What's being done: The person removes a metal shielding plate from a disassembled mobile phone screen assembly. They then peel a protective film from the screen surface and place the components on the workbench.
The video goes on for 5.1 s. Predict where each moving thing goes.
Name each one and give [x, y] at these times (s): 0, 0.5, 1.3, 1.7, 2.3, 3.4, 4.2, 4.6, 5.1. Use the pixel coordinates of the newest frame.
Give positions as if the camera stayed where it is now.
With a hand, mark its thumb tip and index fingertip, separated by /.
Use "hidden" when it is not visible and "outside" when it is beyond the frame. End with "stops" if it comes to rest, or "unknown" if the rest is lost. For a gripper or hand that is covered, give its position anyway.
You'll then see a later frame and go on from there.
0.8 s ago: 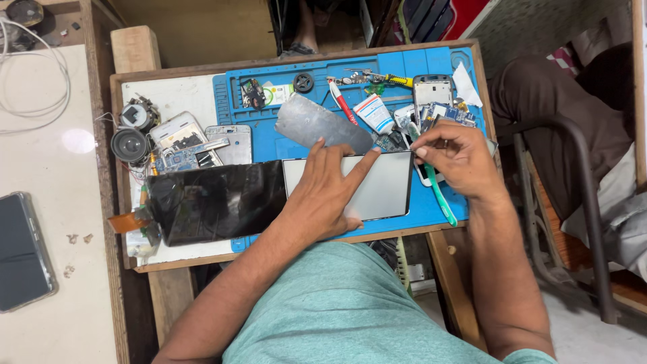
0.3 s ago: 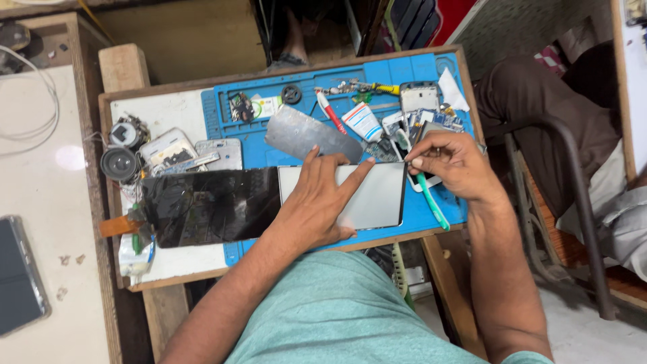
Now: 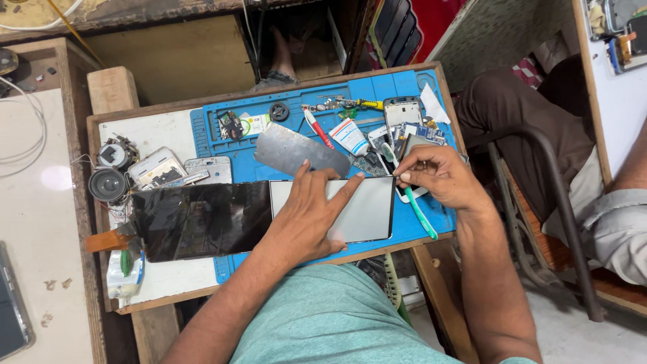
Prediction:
opened phone screen assembly: [269, 215] [267, 216] [268, 216] [267, 222] [267, 227] [262, 226] [262, 229] stops
thin silvery-white film: [338, 210] [334, 212] [332, 213] [330, 218] [327, 229] [323, 228] [323, 233] stops
small metal blade: [395, 178] [392, 179] [391, 178] [390, 181] [389, 195] [393, 199] [399, 205] [397, 208] [391, 208]
left hand: [339, 248]/[358, 174] [338, 250]/[354, 172] [346, 254]/[365, 171] [378, 237]/[383, 177] [379, 223]/[374, 196] [355, 265]/[377, 194] [356, 264]/[377, 204] stops
right hand: [402, 177]/[397, 174] [399, 181]/[396, 176] [401, 181]/[396, 178] [400, 183]/[394, 178] [403, 199]/[397, 193] [404, 197]/[399, 191] [413, 203]/[408, 198] [411, 206]/[406, 201] [403, 209]/[398, 203]

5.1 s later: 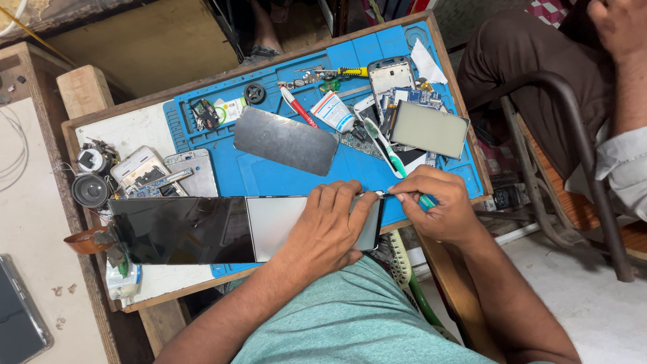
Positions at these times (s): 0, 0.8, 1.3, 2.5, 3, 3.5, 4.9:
small metal blade: [386, 194] [383, 193] [380, 190] [376, 197] [373, 205] [372, 212] [368, 207]
green and white toothbrush: [397, 165] [408, 159] [421, 151] stops
left hand: [354, 254]/[370, 191] [375, 245]/[375, 191] [368, 199]/[363, 192] [364, 203]/[356, 198] [360, 205]/[356, 198] [355, 215]/[351, 206] [337, 234]/[343, 227]
right hand: [399, 194]/[393, 188] [393, 195]/[387, 192] [390, 194]/[386, 188] [384, 201]/[382, 199] [384, 210]/[382, 205] [386, 217]/[382, 211] [379, 213]/[379, 207]

